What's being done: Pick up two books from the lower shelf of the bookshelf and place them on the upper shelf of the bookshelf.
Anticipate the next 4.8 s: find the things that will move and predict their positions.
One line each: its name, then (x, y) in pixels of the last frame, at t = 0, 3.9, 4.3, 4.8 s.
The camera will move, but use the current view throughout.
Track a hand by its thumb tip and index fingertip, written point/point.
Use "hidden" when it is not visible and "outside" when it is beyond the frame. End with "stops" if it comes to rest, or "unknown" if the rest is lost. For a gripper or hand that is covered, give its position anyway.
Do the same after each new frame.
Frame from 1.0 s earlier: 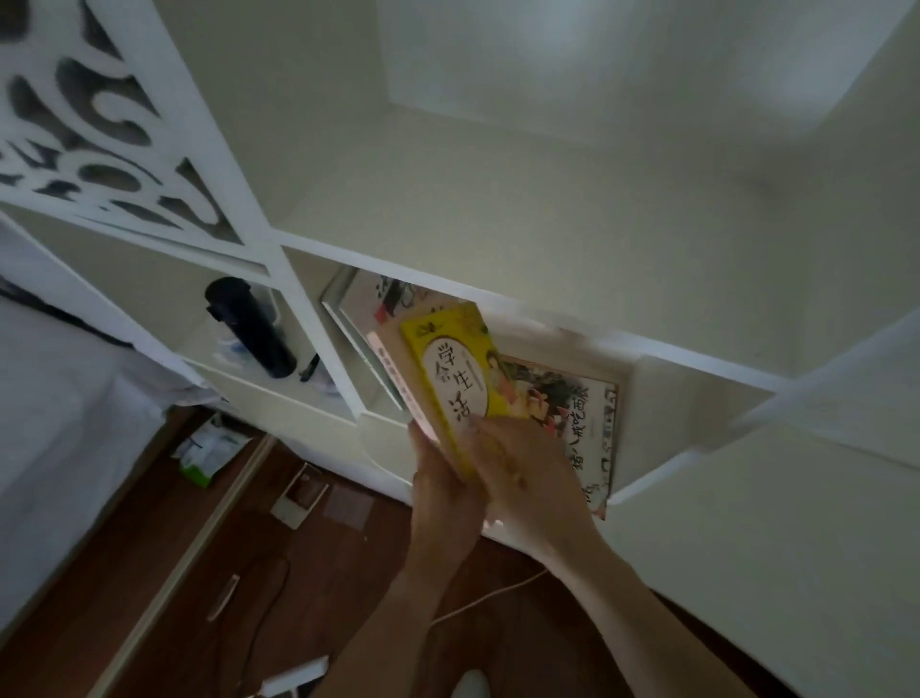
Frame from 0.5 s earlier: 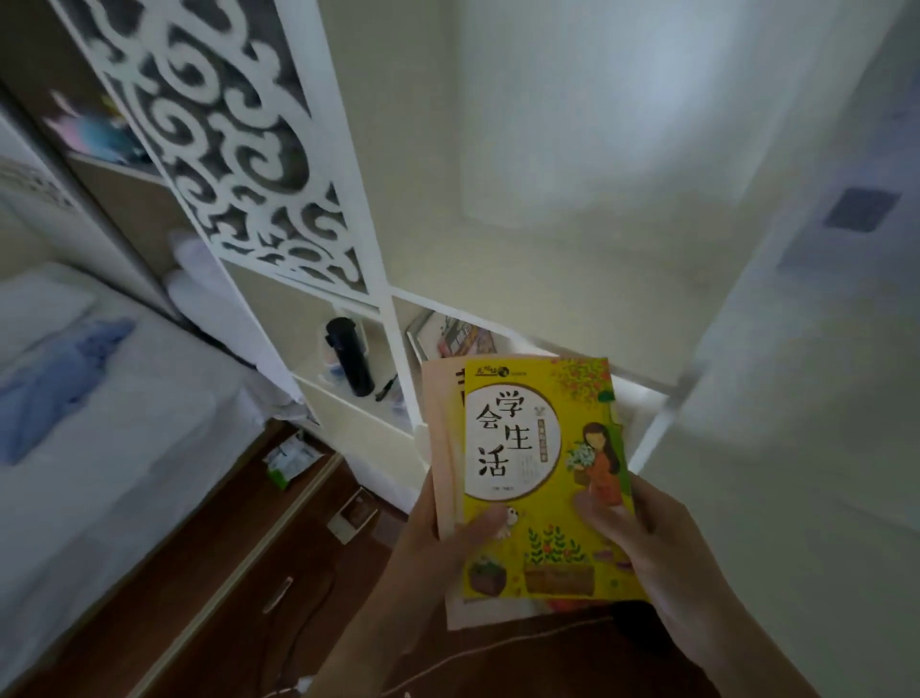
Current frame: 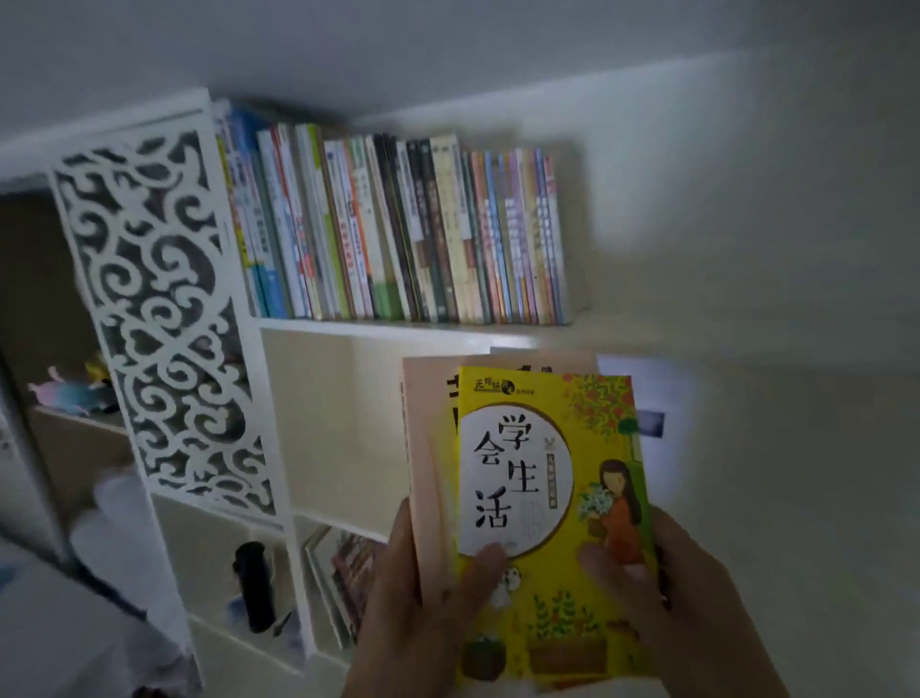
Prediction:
yellow illustrated book: (553, 525) (471, 190) stops

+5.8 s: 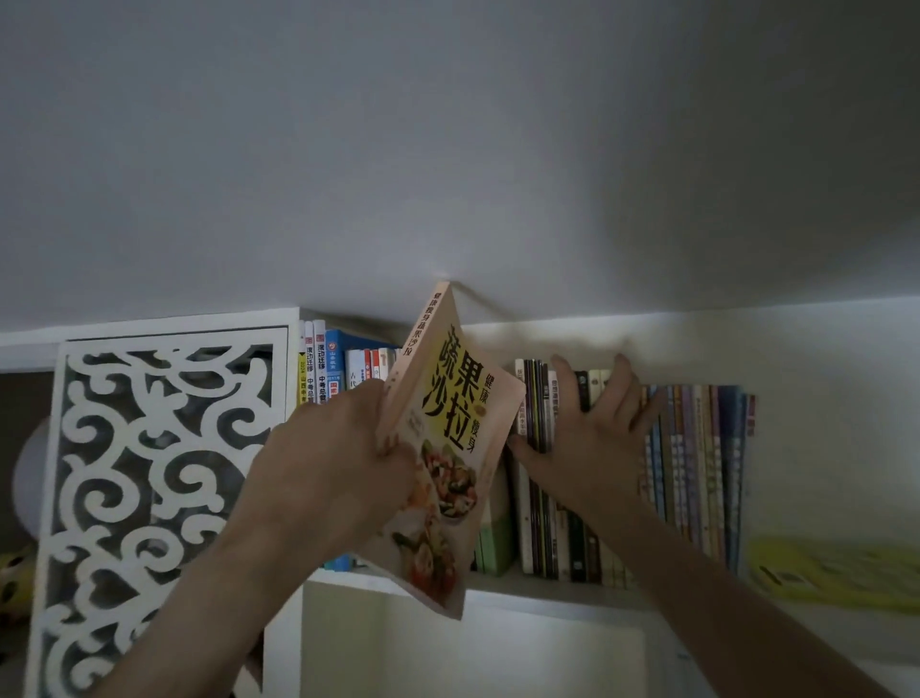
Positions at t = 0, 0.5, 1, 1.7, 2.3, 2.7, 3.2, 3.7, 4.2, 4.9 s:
yellow illustrated book: (837, 573) (837, 573) (837, 573) (837, 573) (837, 573) (893, 602) (773, 483) (755, 485) (746, 475) (745, 481)
pink salad cookbook: (443, 453) (430, 480) (485, 445) (497, 413) (510, 462) stops
thin blue book: (739, 482) (739, 482) (739, 482) (739, 482) (739, 482) (813, 555) (728, 459) (717, 480) (722, 470) (732, 482)
left hand: (403, 429)/(403, 413) (398, 461)/(395, 449) (463, 442)/(460, 428) (558, 510)/(501, 432) (591, 523)/(536, 451) (741, 551)/(719, 481) (737, 553)/(699, 466) (733, 553)/(723, 474) (733, 550)/(717, 473) (743, 645)/(714, 568)
right hand: (508, 435)/(564, 364) (512, 431)/(565, 362) (511, 427)/(569, 362) (520, 445)/(586, 373) (660, 483)/(686, 424) (893, 557)/outside (746, 463)/(773, 409) (733, 501)/(714, 460) (717, 522)/(708, 448) (765, 580)/(774, 523)

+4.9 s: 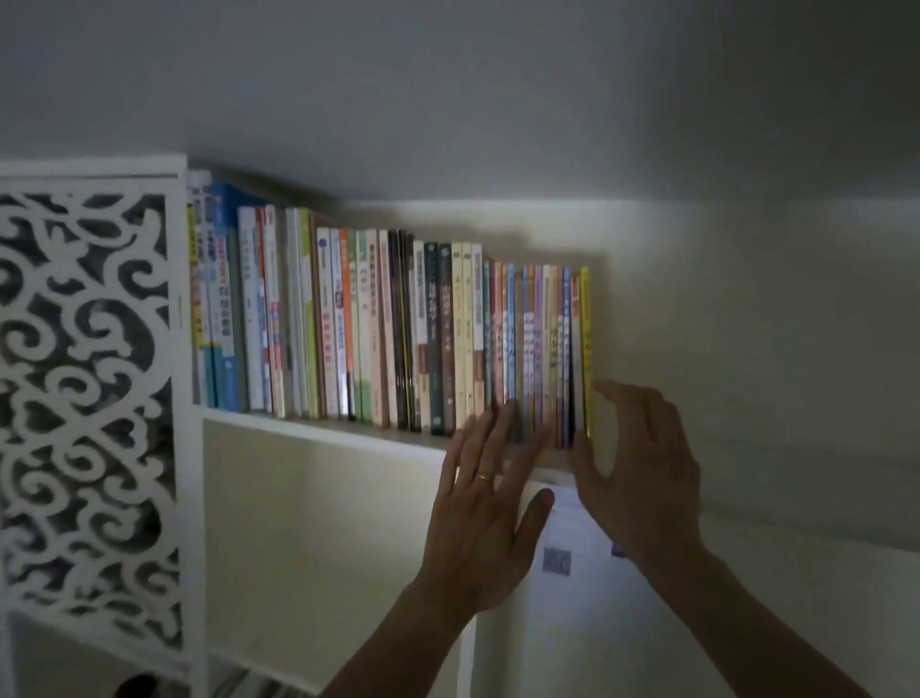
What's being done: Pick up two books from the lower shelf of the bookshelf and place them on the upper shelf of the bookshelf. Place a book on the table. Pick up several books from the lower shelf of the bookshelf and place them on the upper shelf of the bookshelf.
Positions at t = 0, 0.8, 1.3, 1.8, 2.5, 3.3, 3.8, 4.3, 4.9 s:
left hand: (544, 483)/(541, 425) outside outside outside outside outside outside outside outside
right hand: (581, 437)/(601, 391) outside outside outside outside outside outside outside outside

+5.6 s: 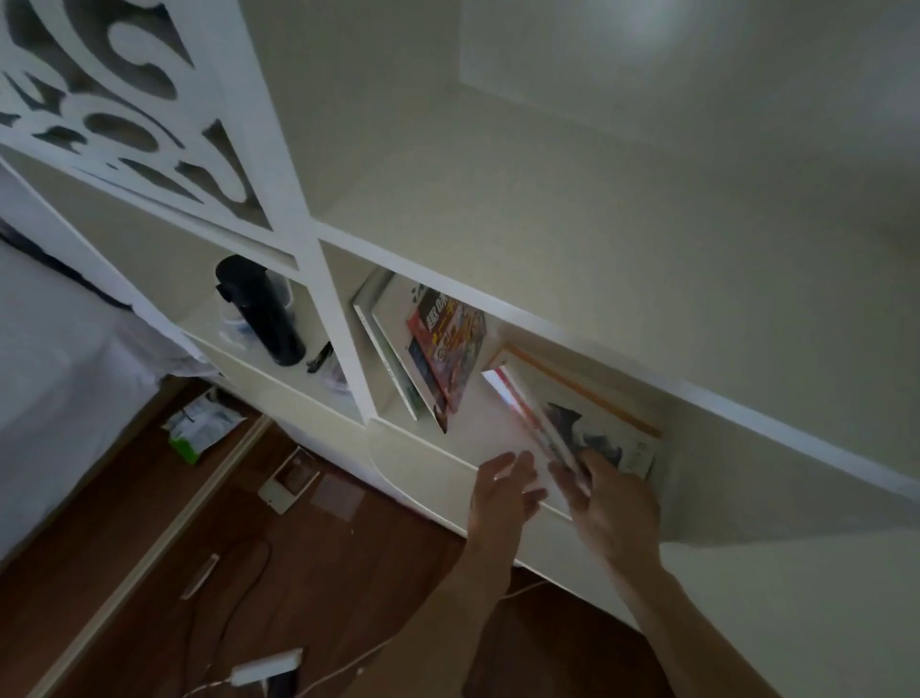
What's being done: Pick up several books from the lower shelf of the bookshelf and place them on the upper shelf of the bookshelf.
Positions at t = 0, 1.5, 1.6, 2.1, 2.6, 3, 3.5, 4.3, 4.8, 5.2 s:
magazine bundle with woman in gown on cover: (553, 425) (568, 415) (558, 412) (507, 470) (536, 661) outside outside outside outside outside
bunch of books with colorful red cover: (446, 345) (454, 330) (478, 375) (418, 442) (385, 540) (712, 649) outside hidden hidden hidden
thin book with green and red painted cover: (382, 343) (395, 313) (395, 340) hidden hidden hidden outside hidden hidden hidden
white magazine with dark portrait cover: (400, 328) (413, 317) (421, 336) hidden hidden hidden outside hidden hidden hidden
left hand: (528, 456)/(522, 459) (453, 356)/(432, 356) (468, 395)/(452, 383) (477, 472)/(468, 458) (478, 679)/(460, 627) outside outside outside outside outside
right hand: (552, 462)/(570, 481) (553, 447)/(565, 441) (546, 437)/(554, 428) (493, 498)/(486, 484) (575, 597)/(536, 595) outside outside outside outside outside

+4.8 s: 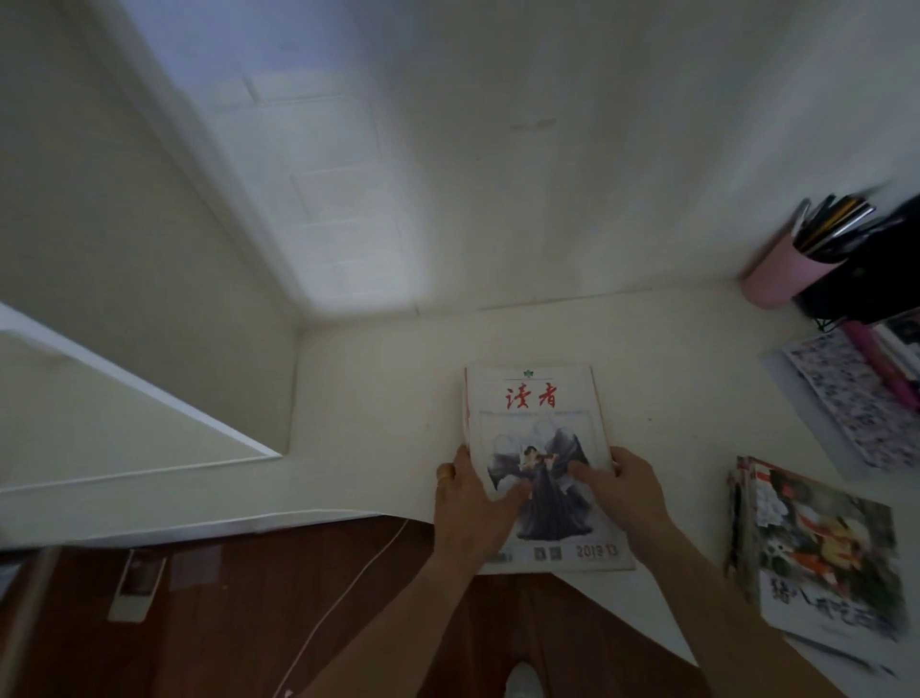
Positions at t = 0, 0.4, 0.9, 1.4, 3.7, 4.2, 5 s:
magazine bundle with woman in gown on cover: (543, 468) (565, 491) hidden hidden hidden hidden hidden
right hand: (569, 465)/(582, 460) (595, 478)/(604, 464) unknown

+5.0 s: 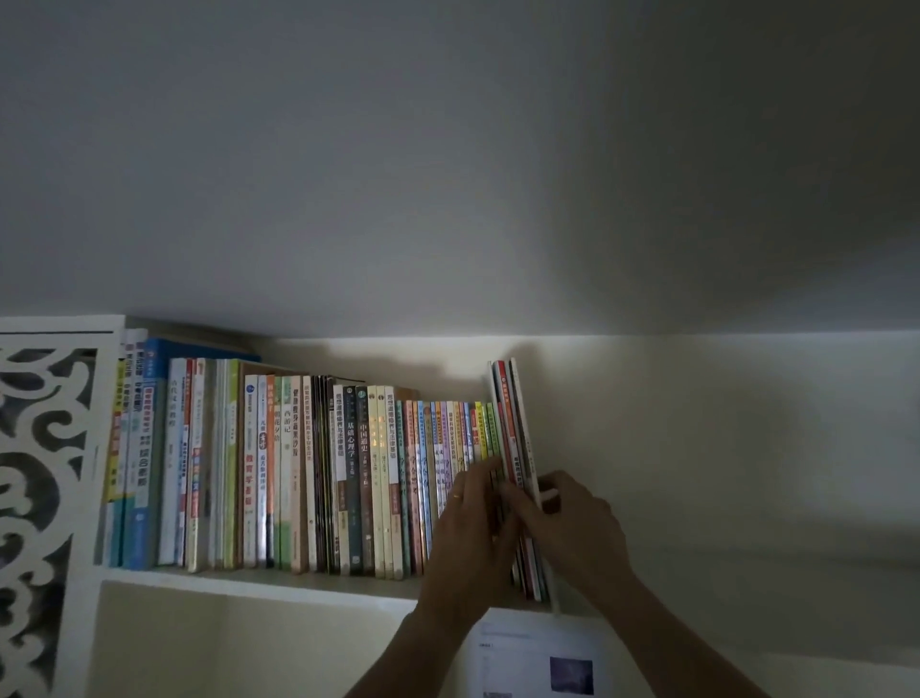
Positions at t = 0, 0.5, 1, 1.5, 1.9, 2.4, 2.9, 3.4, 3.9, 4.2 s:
magazine bundle with woman in gown on cover: (520, 475) (533, 468) (559, 470) (551, 460) (549, 454) (549, 454) (528, 468) (520, 469) (517, 464) (523, 469)
thin book with green and red painted cover: (532, 475) (549, 471) (589, 453) (572, 445) (548, 451) (548, 451) (535, 470) stops
white magazine with dark portrait cover: (503, 446) (508, 457) (500, 448) (495, 486) (500, 500) (581, 466) (540, 474) (534, 477) stops
left hand: (520, 496)/(514, 461) (519, 509)/(504, 456) (518, 512)/(516, 483) (502, 555)/(469, 482) (487, 571)/(463, 492) (626, 592)/(598, 508) (530, 520)/(516, 452) (524, 517)/(503, 452) (520, 520)/(512, 457) (519, 514)/(503, 450)
right hand: (501, 471)/(522, 491) (533, 487)/(529, 495) (541, 506)/(541, 475) (526, 508)/(526, 472) (562, 512)/(556, 478) (562, 516)/(567, 478) (522, 501)/(516, 483) (522, 521)/(515, 476) (524, 564)/(524, 482) (513, 560)/(527, 479)

